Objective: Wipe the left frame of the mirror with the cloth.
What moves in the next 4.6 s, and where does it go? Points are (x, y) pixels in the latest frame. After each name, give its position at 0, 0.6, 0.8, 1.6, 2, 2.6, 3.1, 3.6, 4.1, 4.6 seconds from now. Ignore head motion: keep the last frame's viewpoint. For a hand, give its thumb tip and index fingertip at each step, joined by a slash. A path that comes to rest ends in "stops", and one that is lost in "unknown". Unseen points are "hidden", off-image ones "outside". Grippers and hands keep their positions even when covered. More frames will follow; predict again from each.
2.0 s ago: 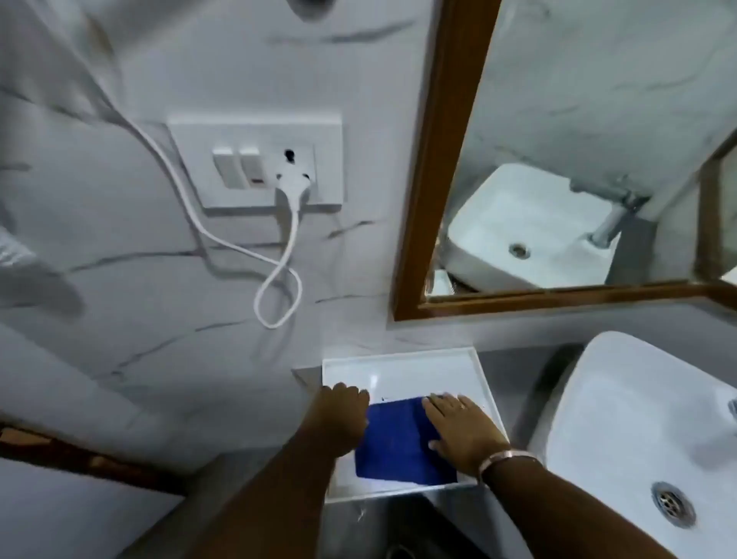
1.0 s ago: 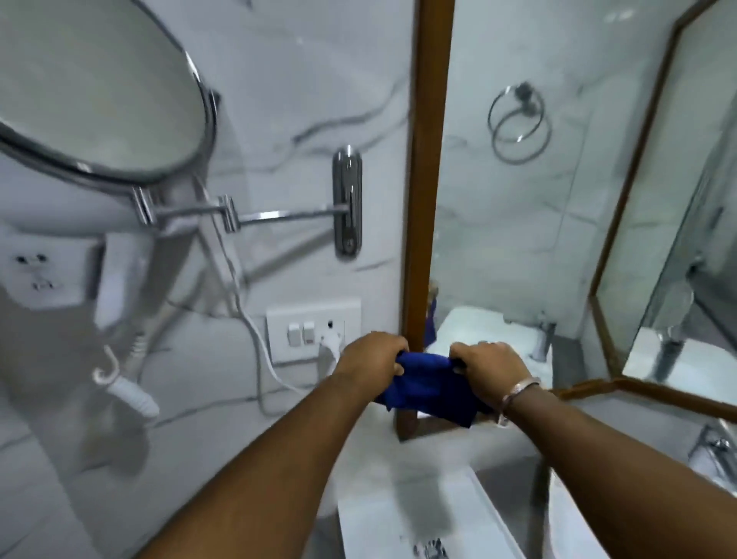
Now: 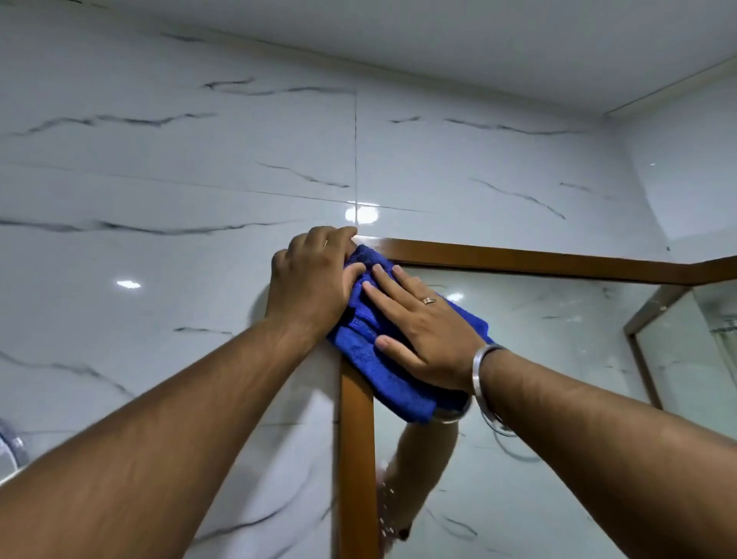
blue cloth: (386, 340) (373, 468) (374, 411) (374, 301) (370, 427) (365, 418) (365, 498) (377, 531) (370, 308) (377, 546)
left hand: (358, 264)/(348, 231) (315, 334)/(310, 287) (317, 333)/(313, 282) (312, 383)/(305, 329) (313, 395)/(306, 338) (313, 397)/(308, 340) (312, 446)/(303, 383) (312, 454)/(303, 386) (314, 454)/(305, 385) outside
right hand: (377, 335)/(366, 283) (361, 512)/(380, 421) (383, 426)/(382, 362) (381, 305)/(380, 260) (377, 442)/(373, 376) (373, 430)/(372, 371) (375, 516)/(376, 444) outside/(386, 482) (382, 324)/(380, 278) outside/(394, 481)

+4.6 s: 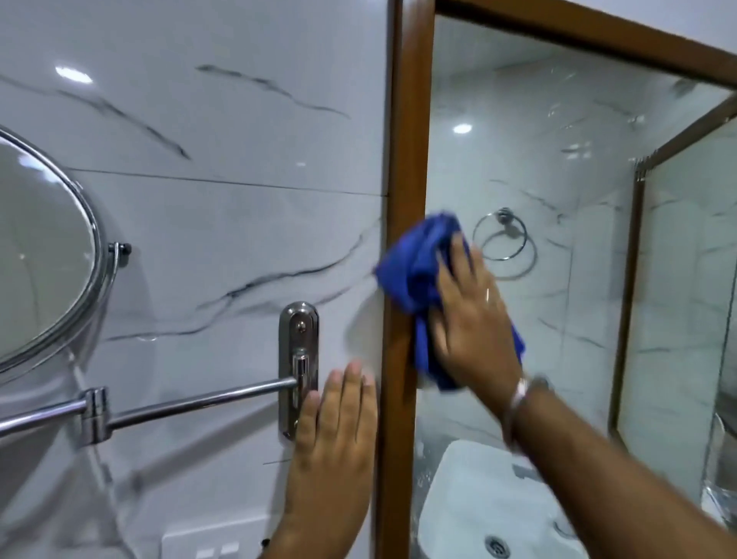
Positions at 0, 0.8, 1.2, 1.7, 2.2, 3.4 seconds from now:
blue cloth: (426, 288) (420, 380) (418, 456) (422, 304) outside outside
left hand: (351, 429)/(356, 377) (363, 438)/(361, 386) (369, 437)/(364, 386) (365, 435)/(365, 386) (366, 435)/(365, 386) (417, 439)/(421, 388)
right hand: (434, 303)/(437, 249) (416, 401)/(428, 347) (416, 481)/(424, 432) (427, 331)/(438, 279) outside outside

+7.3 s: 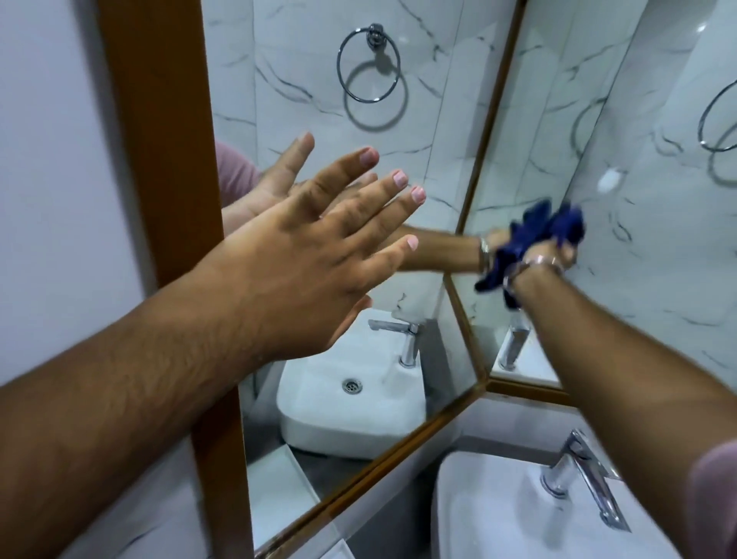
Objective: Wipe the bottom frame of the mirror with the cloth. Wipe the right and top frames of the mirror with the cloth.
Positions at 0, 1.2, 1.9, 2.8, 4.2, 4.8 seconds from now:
blue cloth: (550, 234) (611, 71) outside outside hidden hidden
left hand: (368, 287)/(411, 218) outside outside outside unknown
right hand: (546, 225)/(543, 219) (595, 92)/(627, 61) outside outside unknown

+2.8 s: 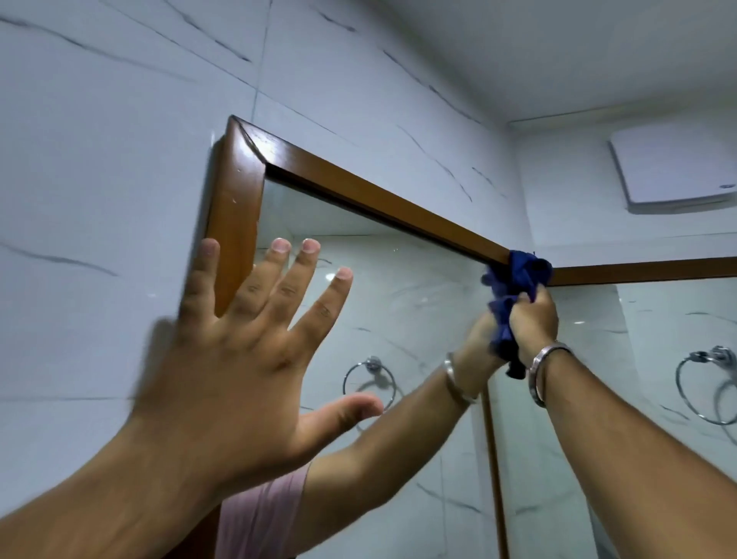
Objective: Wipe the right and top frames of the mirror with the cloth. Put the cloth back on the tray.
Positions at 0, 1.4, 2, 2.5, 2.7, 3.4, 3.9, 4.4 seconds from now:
blue cloth: (524, 288) (267, 254) (272, 208) outside outside hidden hidden hidden
left hand: (366, 387)/(324, 279) (154, 380)/(130, 283) (136, 502)/(134, 382) outside outside unknown
right hand: (519, 297)/(520, 286) (276, 283)/(280, 223) (277, 224)/(288, 170) outside unknown

